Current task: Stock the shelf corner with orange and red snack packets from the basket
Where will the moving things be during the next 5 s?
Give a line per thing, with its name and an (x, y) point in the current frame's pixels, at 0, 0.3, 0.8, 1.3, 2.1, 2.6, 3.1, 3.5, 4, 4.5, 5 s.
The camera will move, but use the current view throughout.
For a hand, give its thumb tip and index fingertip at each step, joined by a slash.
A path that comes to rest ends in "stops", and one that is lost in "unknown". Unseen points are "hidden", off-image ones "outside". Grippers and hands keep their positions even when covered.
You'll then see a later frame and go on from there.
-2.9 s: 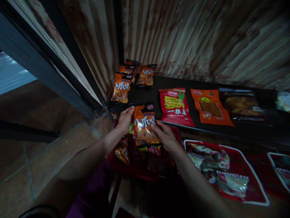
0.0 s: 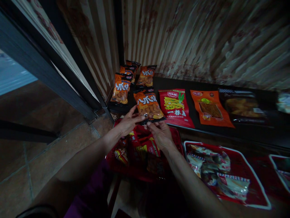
orange and black snack packet: (148, 106) (148, 106) (146, 105) (148, 106) (147, 120) (145, 124) (147, 126) (146, 126) (148, 126) (151, 105) (146, 101)
left hand: (145, 117)/(140, 105) (144, 122)/(139, 105) (142, 123)/(139, 104) (143, 125)/(140, 106) (130, 103)/(130, 100) (137, 103)/(135, 107) (140, 104)/(138, 108) (139, 103)/(136, 109) (137, 100)/(137, 103) (139, 104)/(140, 103) (142, 109)/(138, 100)
right hand: (147, 123)/(153, 123) (146, 123)/(151, 125) (157, 118)/(156, 118) (157, 118)/(156, 114) (161, 123)/(160, 119) (159, 128)/(157, 123) (162, 131)/(158, 125) (160, 131)/(156, 125) (162, 130)/(159, 125) (161, 117)/(161, 114) (151, 112)/(151, 108)

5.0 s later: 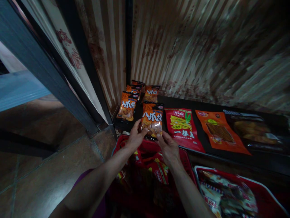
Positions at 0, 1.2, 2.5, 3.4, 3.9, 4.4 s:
orange and black snack packet: (152, 120) (151, 103) stops
left hand: (148, 128)/(144, 119) (146, 113)/(144, 104) (143, 116)/(146, 105) (149, 115)/(149, 103) (143, 115)/(148, 104) (146, 115)/(149, 108)
right hand: (158, 133)/(157, 128) (154, 113)/(152, 112) (155, 92)/(157, 93) (154, 92)/(156, 93) unknown

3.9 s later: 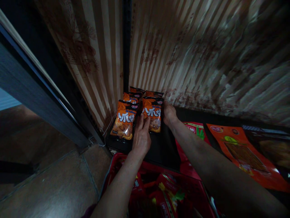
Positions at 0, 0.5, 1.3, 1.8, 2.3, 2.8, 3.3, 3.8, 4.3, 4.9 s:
orange and black snack packet: (152, 114) (153, 119) (169, 141) stops
orange and black snack packet: hidden hidden hidden (126, 203) outside (157, 212) (162, 209) (162, 198) (160, 186) (166, 166)
left hand: (144, 131)/(149, 117) (148, 131)/(152, 122) (124, 199)/(132, 185) (126, 184)/(128, 185) (146, 181)/(146, 180) (161, 156)/(145, 166) (158, 164)/(152, 165) (146, 148)/(143, 154) (146, 135)/(144, 139) (167, 153)/(161, 147)

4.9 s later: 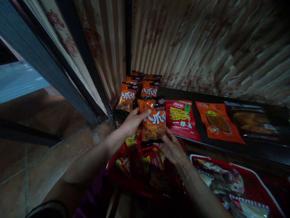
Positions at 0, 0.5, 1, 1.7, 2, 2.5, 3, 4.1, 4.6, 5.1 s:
orange and black snack packet: (153, 121) (149, 117) (146, 116) (151, 114) stops
left hand: (153, 111)/(151, 110) (146, 105)/(142, 106) (140, 103)/(138, 106) (146, 106)/(146, 107) (154, 111)/(148, 109) (153, 112)/(147, 108) (152, 112)/(147, 109) (150, 113)/(142, 104) (147, 115)/(145, 105) (146, 105)/(148, 104)
right hand: (161, 135)/(161, 128) (155, 134)/(156, 131) (151, 135)/(157, 137) (155, 135)/(161, 135) (156, 134)/(162, 135) (160, 132)/(162, 133) (164, 132)/(164, 134) (162, 134)/(161, 131) (163, 137)/(161, 130) (162, 138)/(158, 129)

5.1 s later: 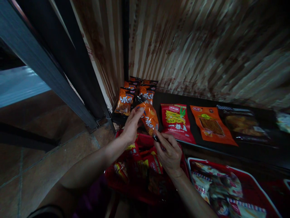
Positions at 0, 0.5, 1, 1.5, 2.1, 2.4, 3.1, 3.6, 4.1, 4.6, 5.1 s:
orange and black snack packet: (148, 117) (142, 120) (142, 120) (145, 123) (144, 122) (143, 121) (142, 123) (141, 123) (141, 122) (146, 119) (147, 118)
left hand: (142, 109)/(144, 108) (137, 105)/(138, 105) (136, 106)/(138, 107) (137, 106)/(139, 107) (140, 107)/(138, 107) (137, 107)/(136, 108) (140, 108)/(138, 107) (136, 109)/(136, 109) (134, 106)/(138, 108) (140, 115)/(142, 113) (144, 119)/(142, 113)
right hand: (158, 140)/(154, 131) (150, 142)/(148, 137) (150, 137)/(150, 138) (146, 141)/(150, 141) (145, 141)/(148, 140) (152, 136)/(154, 139) (148, 138)/(150, 136) (147, 139)/(149, 137) (148, 139)/(150, 135) (153, 135)/(155, 133) (154, 134)/(155, 133)

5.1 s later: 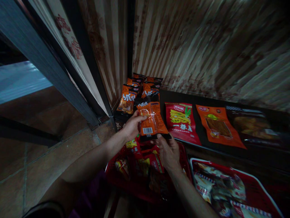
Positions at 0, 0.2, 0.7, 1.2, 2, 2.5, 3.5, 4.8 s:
orange and black snack packet: (151, 117) (151, 117) (150, 118) (150, 116) (163, 120) (162, 115) (159, 113) (150, 101)
left hand: (149, 118)/(146, 112) (149, 118)/(145, 112) (152, 120)/(145, 109) (152, 119)/(145, 107) (155, 122)/(159, 113) (146, 125)/(147, 117) (145, 128)/(145, 115) (138, 116)/(141, 107)
right hand: (158, 135)/(159, 133) (159, 134)/(160, 133) (161, 136)/(161, 127) (156, 137)/(160, 124) (156, 136)/(165, 125) (162, 133)/(160, 125) (155, 129)/(160, 122) (150, 115)/(157, 107)

